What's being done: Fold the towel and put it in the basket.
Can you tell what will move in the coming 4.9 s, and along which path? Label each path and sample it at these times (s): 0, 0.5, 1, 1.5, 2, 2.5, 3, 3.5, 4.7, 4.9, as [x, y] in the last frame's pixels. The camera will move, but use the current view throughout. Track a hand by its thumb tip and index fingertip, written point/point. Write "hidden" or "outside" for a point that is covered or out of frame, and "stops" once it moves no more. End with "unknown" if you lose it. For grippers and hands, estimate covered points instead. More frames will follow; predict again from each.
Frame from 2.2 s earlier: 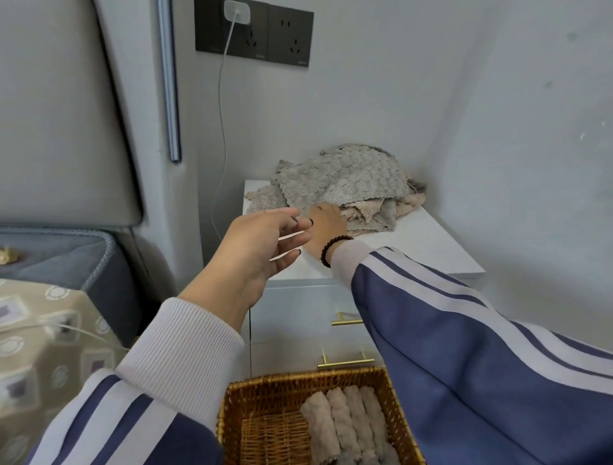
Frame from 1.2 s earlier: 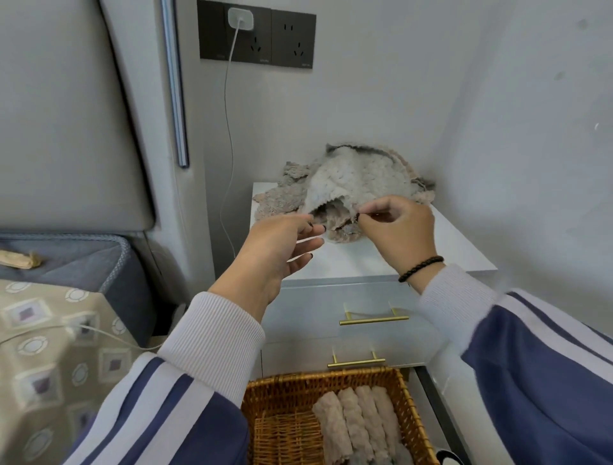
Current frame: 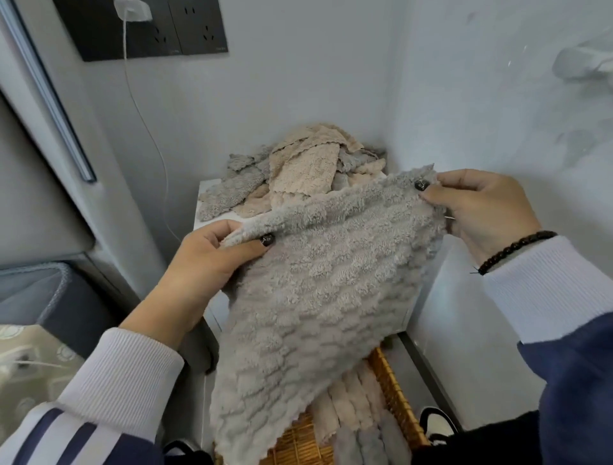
grey textured towel: [316, 292] [310, 256] [303, 293] [301, 292] [300, 275] [293, 256] [285, 245] [281, 225] [284, 248] [282, 249]
left hand: [273, 243]/[266, 240] [226, 250]/[220, 259] [230, 244]/[254, 252] [217, 258]/[230, 270] [216, 262]/[215, 272] [213, 235]/[220, 234] [216, 229]/[222, 215] [206, 204]/[218, 190] [208, 255]/[206, 231] [203, 259]/[202, 233]
right hand: [414, 193]/[423, 183] [396, 183]/[403, 181] [352, 198]/[347, 216] [363, 223]/[362, 240] [357, 227]/[377, 229] [350, 201]/[349, 208] [339, 188]/[340, 191] [328, 177]/[323, 177] [344, 262]/[340, 235] [350, 263]/[340, 235]

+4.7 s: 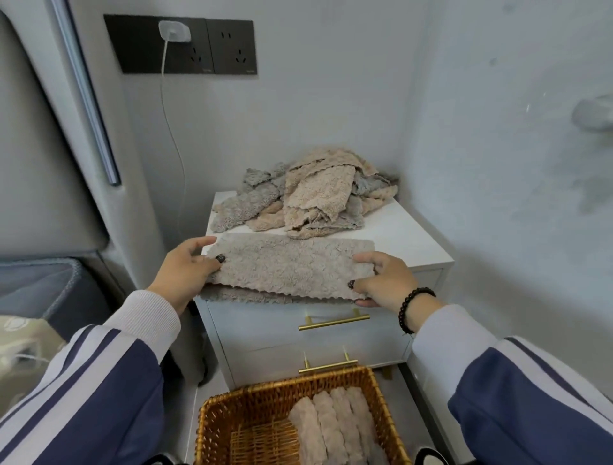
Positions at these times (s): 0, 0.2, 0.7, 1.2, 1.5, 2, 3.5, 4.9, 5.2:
grey textured towel: [292, 267] [290, 266] [289, 275] [291, 274] [294, 274] [297, 276] [307, 255] [296, 235] [295, 231]
left hand: [217, 266]/[218, 242] [212, 269]/[213, 244] [207, 281]/[224, 261] [231, 241]/[214, 230] [239, 243]/[222, 255] [237, 250]/[231, 246] [222, 218]/[228, 224] [202, 215]/[204, 200] [209, 217]/[198, 191]
right hand: [351, 286]/[349, 259] [357, 288]/[349, 259] [355, 300]/[355, 241] [351, 249]/[363, 236] [359, 249]/[377, 242] [354, 254]/[376, 259] [381, 208]/[379, 213] [381, 220]/[393, 201] [376, 225]/[386, 199]

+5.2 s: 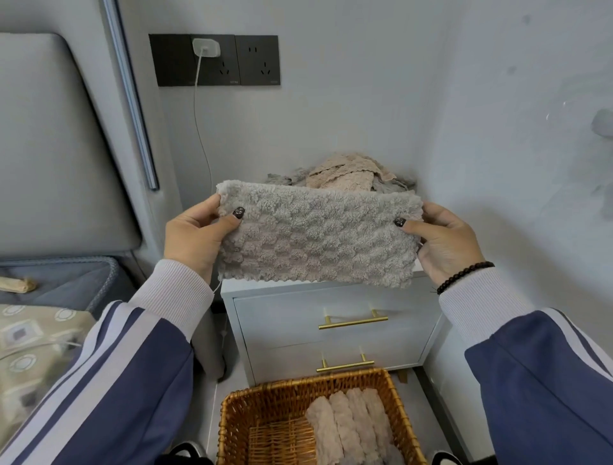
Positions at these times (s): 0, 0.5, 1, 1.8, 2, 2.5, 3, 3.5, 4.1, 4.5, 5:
grey textured towel: [319, 234] [326, 247] [356, 307] [338, 288] [335, 294] [324, 300] [335, 302] [351, 300] [376, 335] [370, 306] [363, 286]
left hand: [240, 220]/[230, 196] [250, 230]/[245, 192] [266, 339]/[279, 309] [262, 264]/[271, 264] [269, 259]/[273, 266] [304, 257]/[315, 267] [322, 250]/[341, 272] [330, 260]/[336, 269] [372, 278]/[359, 286] [351, 245]/[342, 249] [335, 234]/[340, 241]
right hand: [396, 228]/[406, 204] [406, 242]/[411, 220] [454, 304]/[418, 282] [390, 248]/[405, 264] [398, 247]/[419, 263] [348, 263]/[349, 257] [336, 292]/[322, 252] [354, 268]/[367, 263] [351, 307]/[370, 288] [400, 290]/[390, 272] [382, 285]/[369, 273]

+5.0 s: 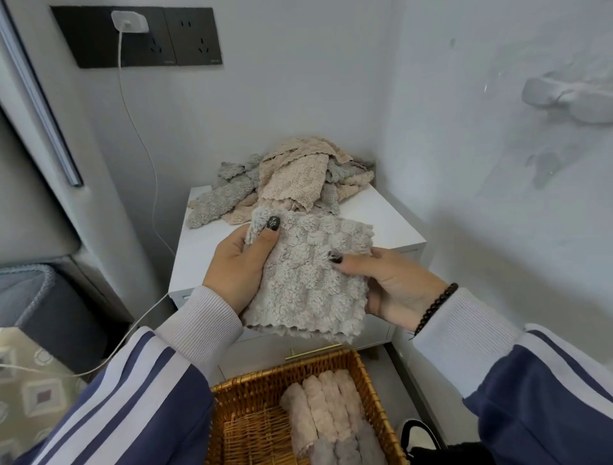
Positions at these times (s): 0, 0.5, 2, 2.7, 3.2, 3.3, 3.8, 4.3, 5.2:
grey textured towel: [308, 273] [323, 272] [258, 329] [273, 393] [290, 447] [287, 449] outside outside outside
left hand: [276, 221]/[284, 228] [296, 272]/[301, 261] [236, 353]/[229, 311] [254, 402]/[258, 370] [270, 446]/[261, 408] [269, 450]/[258, 418] [279, 443]/[289, 460] [291, 420]/[310, 453] [269, 434]/[264, 410]
right hand: [323, 271]/[315, 259] [334, 256]/[330, 258] [302, 332]/[322, 304] [294, 414]/[295, 384] outside/[302, 435] outside/[296, 448] outside outside outside

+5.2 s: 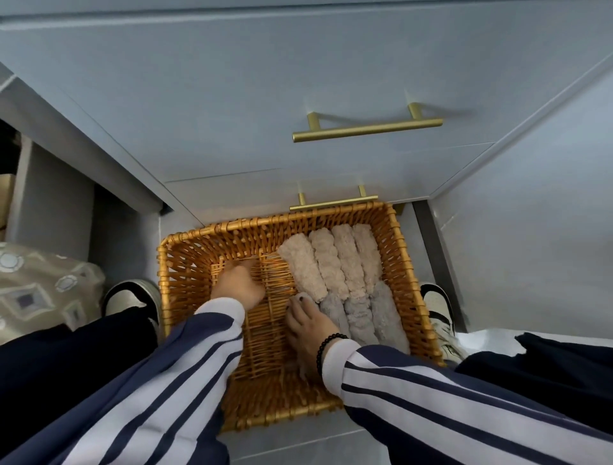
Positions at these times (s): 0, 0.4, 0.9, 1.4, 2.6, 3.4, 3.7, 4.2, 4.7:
grey textured towel: [306, 336] [316, 336] hidden hidden [326, 385] [326, 385] hidden hidden hidden
left hand: [262, 285]/[256, 258] [269, 338]/[265, 272] [301, 255]/[289, 248] [309, 276]/[295, 241] [301, 259]/[308, 262] unknown
right hand: [298, 353]/[282, 319] [302, 360]/[294, 318] [302, 346]/[290, 314] [303, 358]/[293, 326] [340, 300]/[347, 299] [480, 72]/[450, 82] outside outside unknown

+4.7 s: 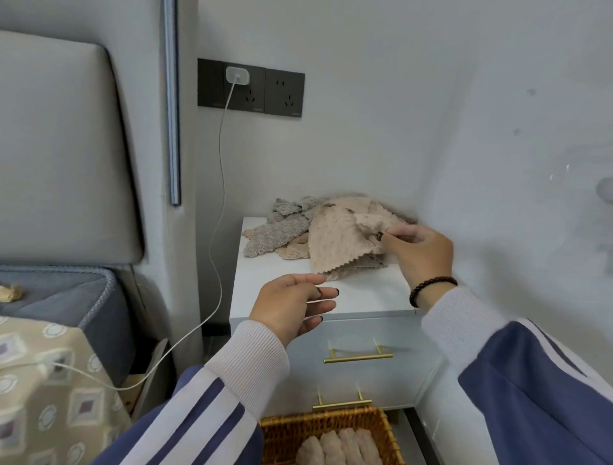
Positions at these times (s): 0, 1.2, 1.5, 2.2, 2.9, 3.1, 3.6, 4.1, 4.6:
beige textured towel: [347, 235] [443, 389] [423, 389] [334, 303] [319, 311] [315, 299] [311, 281] [316, 289] [318, 293]
left hand: [312, 293]/[326, 280] [417, 369]/[401, 355] [424, 403]/[412, 367] [290, 277]/[291, 271] [266, 274]/[268, 271] [263, 264]/[268, 260] [267, 241]/[273, 231] [255, 243]/[270, 245] [263, 294]/[268, 272]
right hand: [383, 238]/[386, 230] [451, 283]/[435, 292] [447, 265]/[437, 266] [421, 255]/[437, 265] [383, 267]/[385, 266] [370, 254]/[367, 254] [369, 238]/[362, 236] [391, 259]/[389, 257] [392, 311]/[388, 294]

